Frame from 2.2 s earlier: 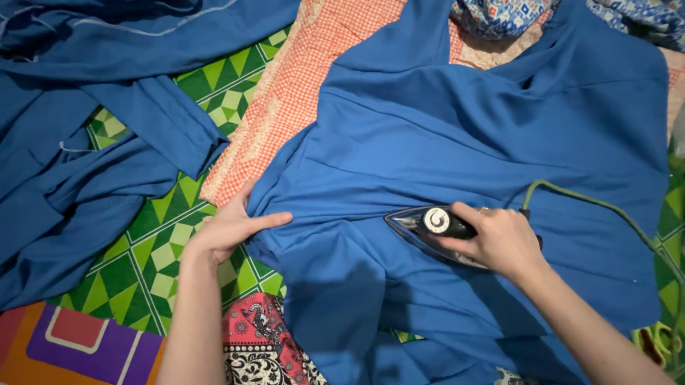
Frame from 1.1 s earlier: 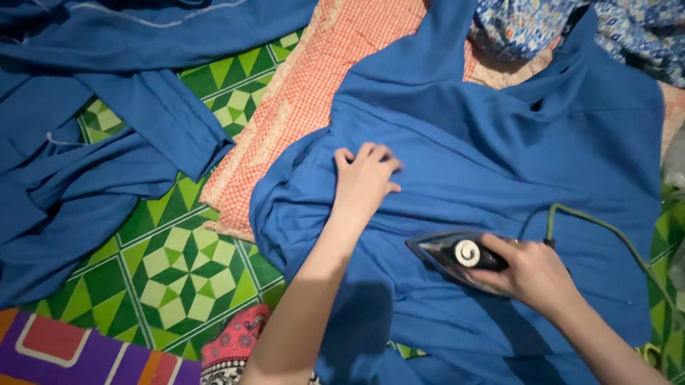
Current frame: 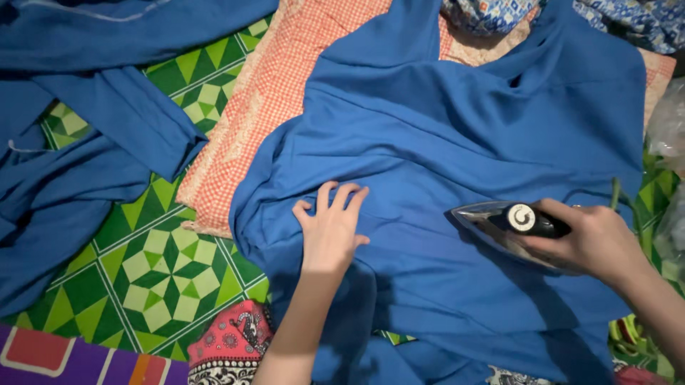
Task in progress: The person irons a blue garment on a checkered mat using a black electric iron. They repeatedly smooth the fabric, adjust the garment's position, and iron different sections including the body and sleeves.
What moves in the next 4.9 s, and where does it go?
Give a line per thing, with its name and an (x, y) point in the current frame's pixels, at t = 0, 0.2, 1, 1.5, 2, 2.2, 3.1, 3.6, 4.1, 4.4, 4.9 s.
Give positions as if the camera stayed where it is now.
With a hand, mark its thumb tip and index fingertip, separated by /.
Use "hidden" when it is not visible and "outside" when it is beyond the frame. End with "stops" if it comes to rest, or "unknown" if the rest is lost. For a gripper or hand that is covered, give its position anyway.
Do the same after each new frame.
black electric iron: (527, 234) (495, 241) (442, 233) (442, 239) (439, 241) (445, 234) (447, 231) (428, 229) (402, 220) (386, 207) (365, 201)
plain blue long-sleeved garment: (444, 190) (441, 190) (443, 189) (446, 192) (448, 193) (449, 188) (451, 183) (454, 183) (451, 181) (451, 177) (458, 169)
left hand: (366, 245)/(363, 193) (365, 245)/(351, 182) (327, 199)/(294, 166) (283, 208)/(265, 204) (281, 191)/(268, 182) (290, 200)/(260, 181) (294, 188)/(275, 156) (294, 185)/(269, 164) (294, 180)/(265, 163) (294, 182)/(263, 159) (278, 194)/(247, 153)
right hand: (515, 241)/(529, 210) (488, 248)/(500, 216) (430, 244)/(441, 214) (427, 248)/(438, 218) (425, 253)/(436, 222) (431, 247)/(440, 215) (433, 240)/(444, 211) (411, 232)/(428, 207) (383, 224)/(401, 199) (362, 215)/(380, 192) (343, 211)/(361, 183)

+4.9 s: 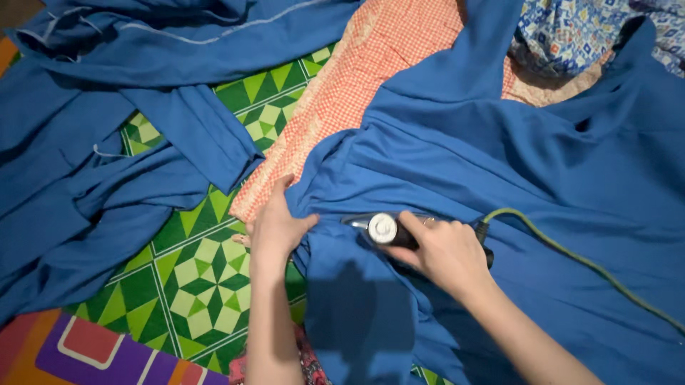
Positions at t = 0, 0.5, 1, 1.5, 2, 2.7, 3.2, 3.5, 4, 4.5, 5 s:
black electric iron: (409, 241) (387, 237) (373, 229) (364, 226) (441, 250) outside outside outside outside outside outside
plain blue long-sleeved garment: (508, 214) (506, 218) (506, 214) (504, 213) (515, 217) (486, 233) (548, 283) (523, 263) (492, 231) (625, 309) (628, 278)
left hand: (317, 220)/(290, 176) (322, 227)/(274, 169) (319, 250)/(277, 183) (313, 263)/(278, 180) (309, 264)/(271, 181) (307, 239)/(281, 194) (278, 252)/(273, 230) (258, 249)/(246, 224) (297, 275)/(295, 247) (483, 344)/(470, 263) unknown
right hand: (385, 248)/(405, 221) (364, 244)/(384, 219) (354, 236)/(376, 212) (343, 233)/(365, 207) (404, 236)/(431, 210) outside outside outside outside outside/(544, 359) outside/(452, 305)

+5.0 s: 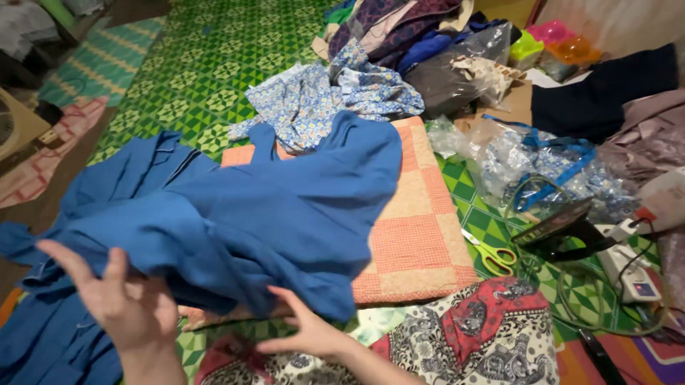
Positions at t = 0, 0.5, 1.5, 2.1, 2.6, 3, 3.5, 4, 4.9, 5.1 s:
plain blue long-sleeved garment: (241, 219) (85, 238) (218, 302) (234, 302) (88, 118) (161, 133) (216, 244) (189, 248) (246, 275) (241, 275)
left hand: (122, 255)/(49, 238) outside (286, 333)/(287, 326) (230, 270)/(239, 253) (35, 125)/(37, 103) (47, 209)/(67, 189) (176, 306)/(172, 285) (78, 326)/(86, 302) (174, 267)/(173, 275) (205, 291)/(199, 306)
right hand: (264, 351)/(271, 289) (147, 284)/(142, 274) (462, 264)/(460, 265) (465, 264)/(472, 244) (488, 89)/(499, 60) (501, 147)/(513, 119) (443, 263)/(449, 240) (476, 225)/(481, 201) (450, 263)/(462, 239) (450, 257)/(460, 235)

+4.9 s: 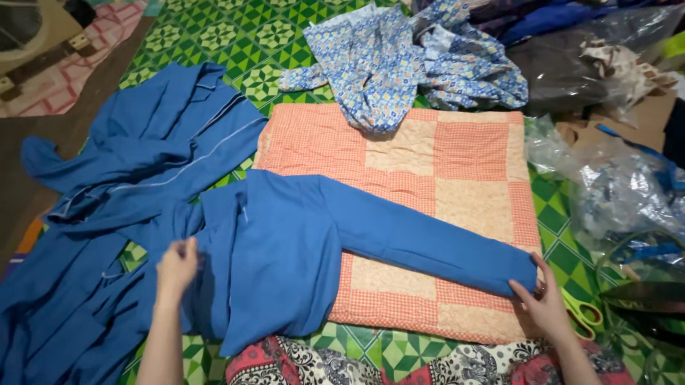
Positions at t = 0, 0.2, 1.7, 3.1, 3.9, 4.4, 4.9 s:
plain blue long-sleeved garment: (278, 251) (275, 256) (213, 246) (263, 235) (271, 224) (294, 221) (291, 222)
left hand: (203, 236)/(201, 243) (235, 264)/(227, 277) (199, 178)/(157, 148) (475, 279)/(468, 272) (479, 263)/(494, 248) (459, 261)/(479, 244) (460, 264)/(480, 249)
right hand: (514, 280)/(532, 253) (515, 273)/(532, 249) (487, 245)/(504, 222) (479, 278)/(482, 272) (573, 217)/(600, 205) (464, 272)/(475, 267) (466, 270)/(474, 268)

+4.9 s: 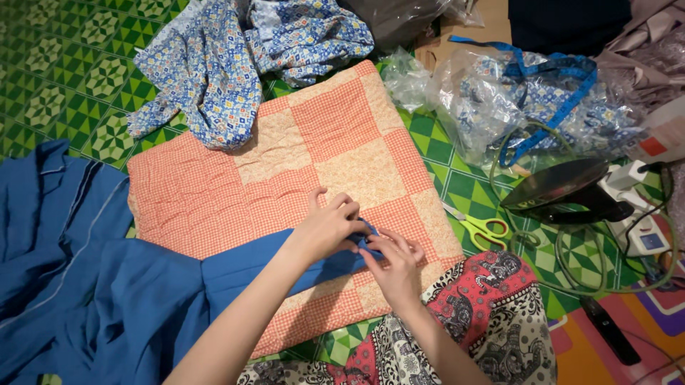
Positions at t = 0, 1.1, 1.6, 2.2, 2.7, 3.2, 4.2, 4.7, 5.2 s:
black electric iron: (563, 194) (563, 194) (563, 194) (563, 194) (563, 194) (568, 207) (396, 224) (389, 229) (378, 232)
plain blue long-sleeved garment: (148, 305) (151, 298) (149, 300) (153, 313) (141, 320) (132, 322) (128, 337) (128, 350) (135, 349)
left hand: (353, 252)/(365, 230) (397, 225)/(401, 215) (364, 227)/(373, 207) (395, 261)/(379, 229) (398, 259)/(378, 229) (393, 253)/(374, 232) (338, 262)/(331, 250) (186, 292)/(177, 288) (201, 279)/(194, 286)
right hand: (362, 254)/(369, 248) (376, 235)/(377, 228) (378, 236)/(380, 234) (387, 224)/(392, 222) (510, 230)/(521, 222) (583, 220)/(591, 216) (408, 225)/(400, 206) (401, 226)/(391, 210) (396, 228)/(381, 208)

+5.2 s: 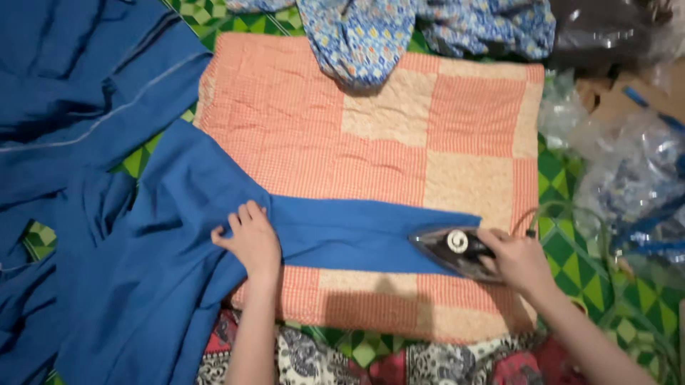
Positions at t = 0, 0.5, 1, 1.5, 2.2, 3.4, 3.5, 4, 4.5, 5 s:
black electric iron: (469, 252) (465, 251) (472, 249) (467, 249) (475, 246) (461, 241) (455, 234) (433, 241) (433, 246) (427, 249)
plain blue long-sleeved garment: (177, 246) (185, 234) (182, 227) (190, 216) (206, 216) (202, 229) (199, 231) (194, 233) (198, 232) (200, 230)
left hand: (264, 207)/(254, 210) (270, 193)/(259, 202) (270, 196)/(259, 200) (310, 192)/(307, 188) (447, 214)/(436, 210) (272, 202)/(252, 195) (264, 205)/(242, 201) (257, 194)/(240, 201) (280, 210)/(262, 209) (282, 208)/(263, 208)
right hand: (483, 256)/(480, 230) (482, 261)/(480, 232) (495, 258)/(495, 234) (491, 266)/(487, 238) (491, 271)/(491, 241) (478, 256)/(477, 232) (471, 252)/(469, 227) (456, 256)/(449, 227) stops

